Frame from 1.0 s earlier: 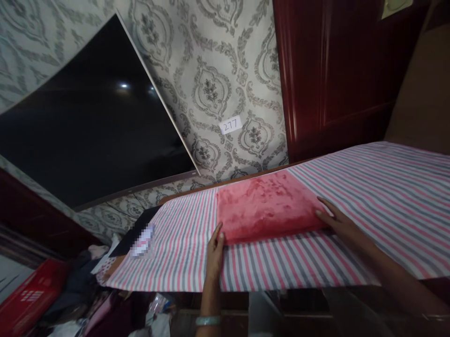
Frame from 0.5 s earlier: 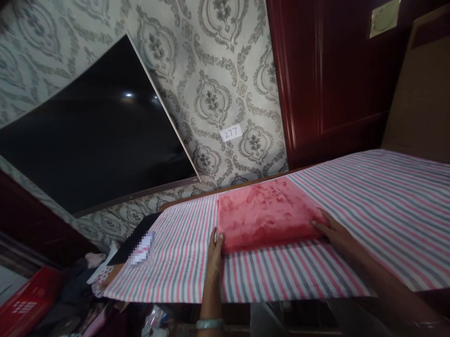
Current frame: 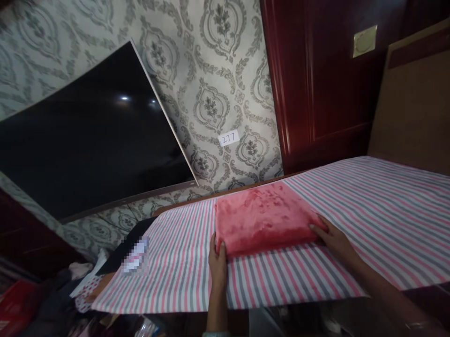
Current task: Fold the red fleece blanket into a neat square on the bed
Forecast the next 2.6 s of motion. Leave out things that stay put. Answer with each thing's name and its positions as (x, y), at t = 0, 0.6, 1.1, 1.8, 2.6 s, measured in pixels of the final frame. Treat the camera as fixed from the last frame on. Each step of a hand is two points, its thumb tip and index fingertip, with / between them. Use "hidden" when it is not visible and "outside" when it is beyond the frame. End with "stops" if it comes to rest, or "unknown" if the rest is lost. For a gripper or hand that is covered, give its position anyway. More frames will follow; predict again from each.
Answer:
right hand: (310, 223)/(310, 214) (308, 221)/(309, 212) (302, 211)/(304, 198) (306, 220)/(308, 208) (309, 219)/(309, 210)

